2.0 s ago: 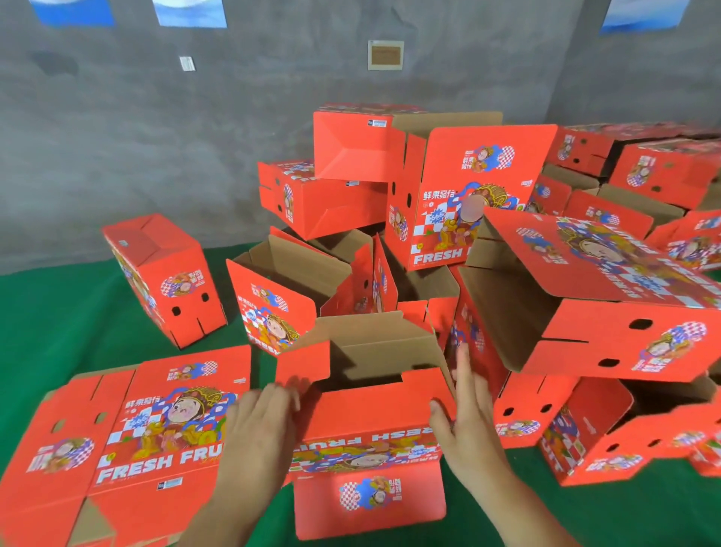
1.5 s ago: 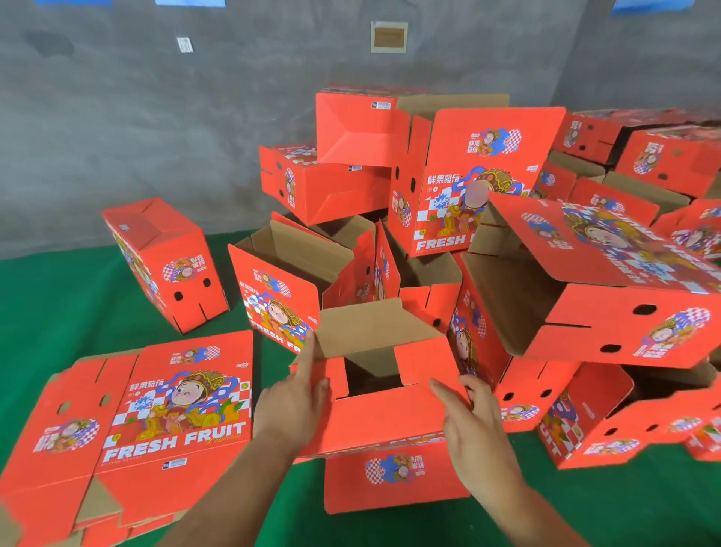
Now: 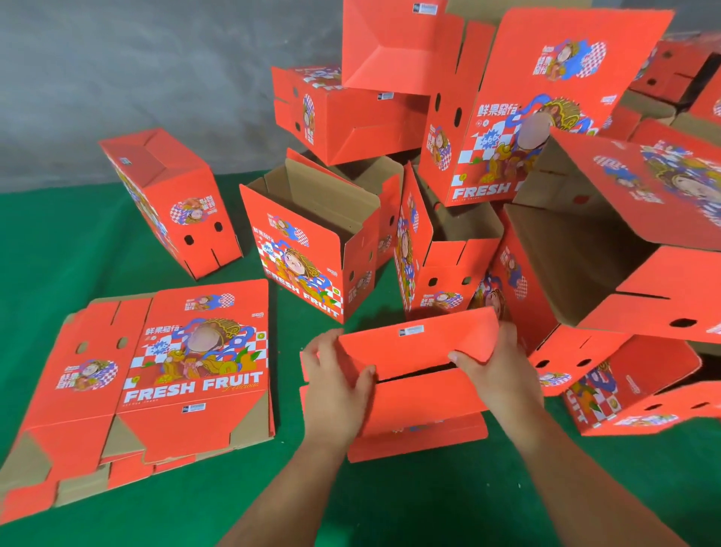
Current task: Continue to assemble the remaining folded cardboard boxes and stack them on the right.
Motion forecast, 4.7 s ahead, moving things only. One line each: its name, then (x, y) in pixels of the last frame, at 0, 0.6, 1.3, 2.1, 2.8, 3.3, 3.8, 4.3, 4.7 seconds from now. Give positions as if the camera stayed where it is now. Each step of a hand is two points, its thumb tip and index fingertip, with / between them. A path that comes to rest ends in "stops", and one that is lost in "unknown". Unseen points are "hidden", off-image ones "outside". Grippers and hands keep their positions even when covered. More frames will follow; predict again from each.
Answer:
red fresh fruit cardboard box: (400, 378) (420, 391) (390, 333) (336, 185) (363, 133) (369, 154) stops
left hand: (376, 366)/(347, 330) (344, 362)/(307, 338) (314, 367)/(281, 332) (370, 270)/(310, 237) (392, 229)/(378, 200) (317, 298)/(323, 282) (253, 412)/(247, 398) (233, 452)/(254, 409) (250, 449)/(253, 412)
right hand: (450, 353)/(492, 331) (517, 368)/(521, 367) (499, 356)/(490, 325) (424, 269)/(438, 216) (398, 203)/(397, 213) (325, 302)/(309, 303) (260, 422)/(263, 408) (256, 423)/(271, 414) (243, 414)/(248, 420)

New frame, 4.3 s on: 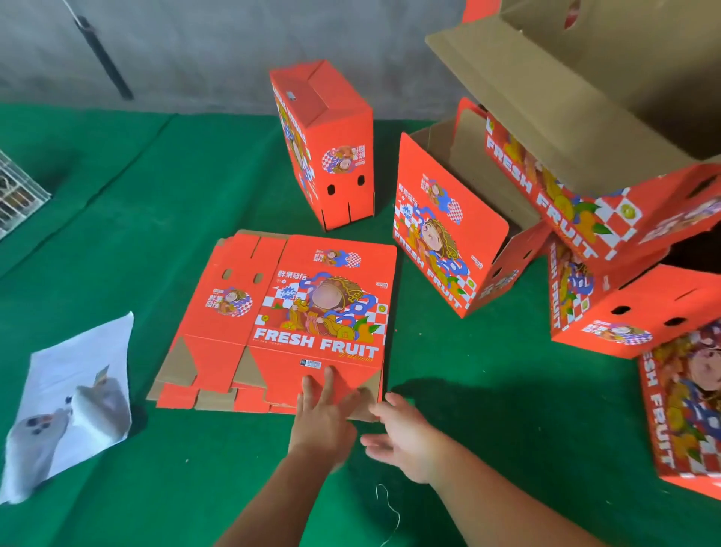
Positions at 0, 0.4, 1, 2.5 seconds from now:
red fresh fruit cardboard box: (287, 318) (288, 321) (291, 319) (482, 406)
left hand: (340, 422)/(365, 385) (356, 426)/(363, 387) (332, 408)/(344, 373) (439, 368)/(430, 361)
right hand: (369, 406)/(380, 397) (359, 393)/(361, 398) (371, 395)/(386, 394) outside

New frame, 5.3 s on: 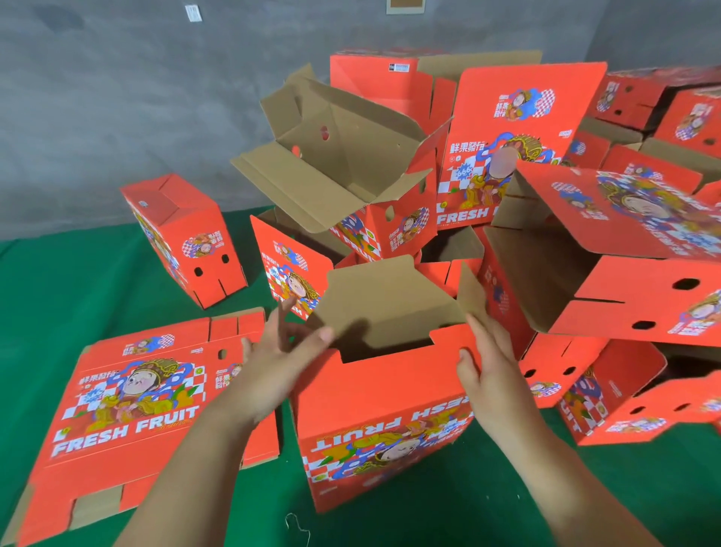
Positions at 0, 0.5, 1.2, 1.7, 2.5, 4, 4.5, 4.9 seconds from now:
red fresh fruit cardboard box: (383, 383) (388, 383) (386, 398) (388, 393) (402, 396) (421, 326) (438, 304) (438, 304)
red fresh fruit cardboard box: (152, 406) (152, 406) (152, 406) (152, 406) (152, 406) (152, 406) (152, 406) (149, 392)
left hand: (329, 313)/(298, 284) (302, 335)/(287, 295) (339, 337)/(329, 327) (360, 358)/(332, 313) (307, 390)/(300, 342) (364, 366)/(362, 330) (242, 455)/(241, 434) (252, 481)/(241, 435)
right hand: (466, 353)/(465, 313) (489, 376)/(485, 314) (456, 302)/(448, 320) (397, 352)/(430, 305) (472, 369)/(448, 373) (402, 379)/(440, 337) (270, 444)/(272, 426) (256, 431)/(272, 428)

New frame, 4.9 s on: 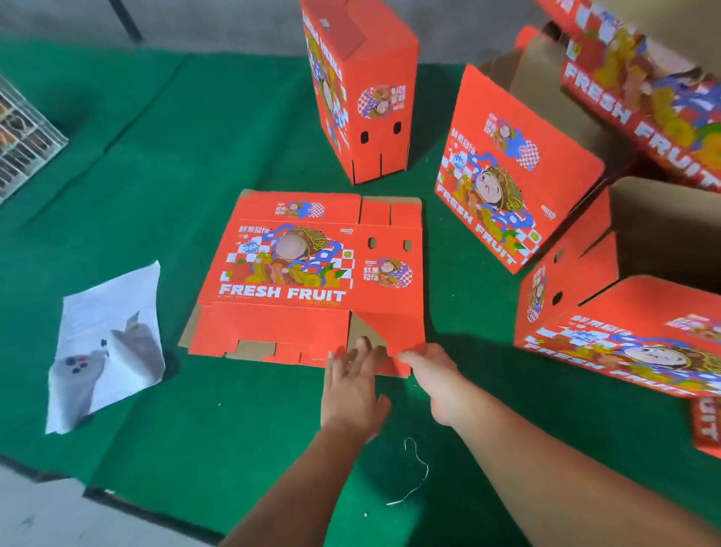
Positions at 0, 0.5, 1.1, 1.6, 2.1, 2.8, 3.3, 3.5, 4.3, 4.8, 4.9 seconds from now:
red fresh fruit cardboard box: (315, 282) (376, 287) (477, 346) (530, 368) (540, 341) (599, 356) (606, 374) (659, 430) outside outside outside
left hand: (380, 394)/(376, 342) (379, 376)/(362, 316) (414, 347)/(406, 382) (498, 421)/(500, 362) (472, 327)/(494, 332) (501, 335)/(502, 320) (540, 349)/(530, 310) (489, 322)/(483, 279) (514, 431)/(517, 427) (531, 440)/(513, 422) (530, 447)/(502, 432)
right hand: (396, 349)/(408, 349) (492, 329)/(485, 326) (609, 322)/(586, 308) (624, 357)/(626, 322) (625, 361)/(623, 314) (689, 355)/(688, 287) (690, 417)/(668, 413) outside outside outside outside

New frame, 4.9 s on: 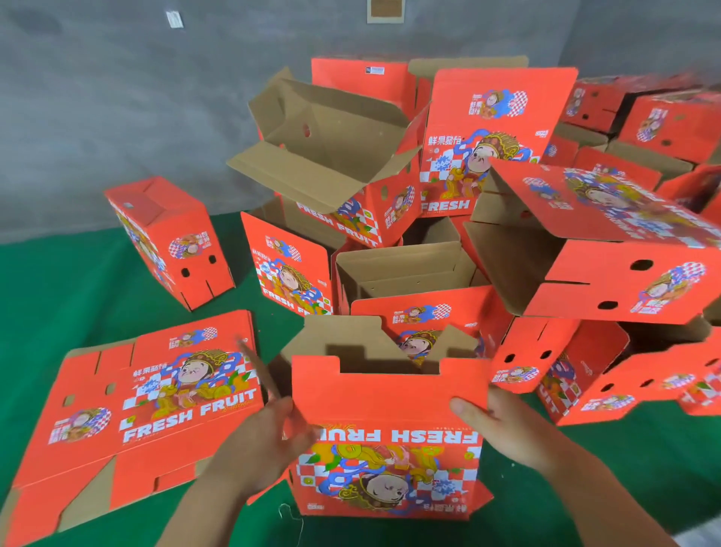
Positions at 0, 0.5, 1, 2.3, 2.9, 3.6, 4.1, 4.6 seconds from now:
red fresh fruit cardboard box: (385, 423) (380, 431) (376, 408) (392, 443) (391, 442) (390, 441) (392, 448) (368, 327)
left hand: (319, 426)/(304, 428) (283, 413)/(274, 373) (275, 420)/(281, 380) (316, 384)/(324, 397) (333, 392)/(340, 381) (307, 376)/(323, 396) (289, 401)/(284, 362) (270, 345)/(248, 299)
right hand: (451, 399)/(440, 392) (438, 399)/(446, 359) (439, 374)/(442, 344) (429, 355)/(425, 370) (424, 400)/(423, 359) (423, 364)/(439, 351) (455, 387)/(435, 396) (466, 358)/(468, 282)

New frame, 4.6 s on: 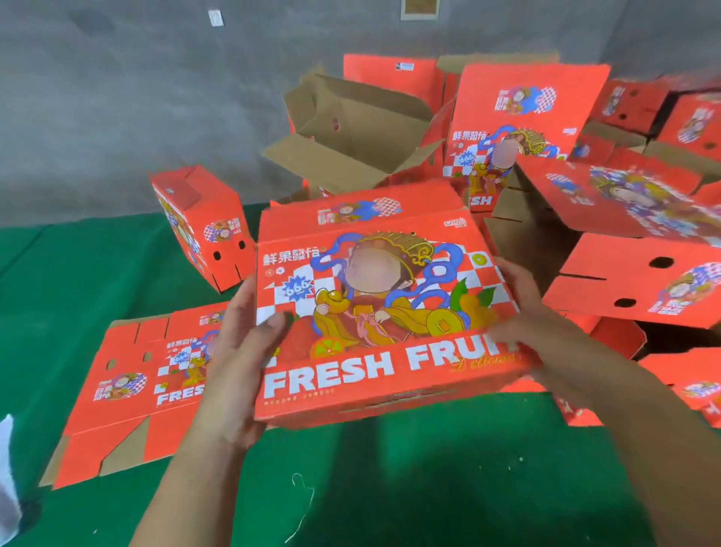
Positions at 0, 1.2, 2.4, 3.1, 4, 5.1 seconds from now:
red fresh fruit cardboard box: (383, 305) (474, 185) stops
red fresh fruit cardboard box: (152, 378) (152, 378) (177, 363) (224, 321) (237, 283) (337, 327)
left hand: (294, 315)/(276, 273) (406, 250)/(413, 245) (266, 444)/(264, 396) (260, 390)/(237, 356) (281, 327)/(293, 321) (281, 325)/(276, 309)
right hand: (474, 338)/(479, 266) (420, 271)/(417, 261) (268, 402)/(267, 408) (324, 323)/(324, 325) (307, 324)/(310, 272) (392, 273)/(382, 275)

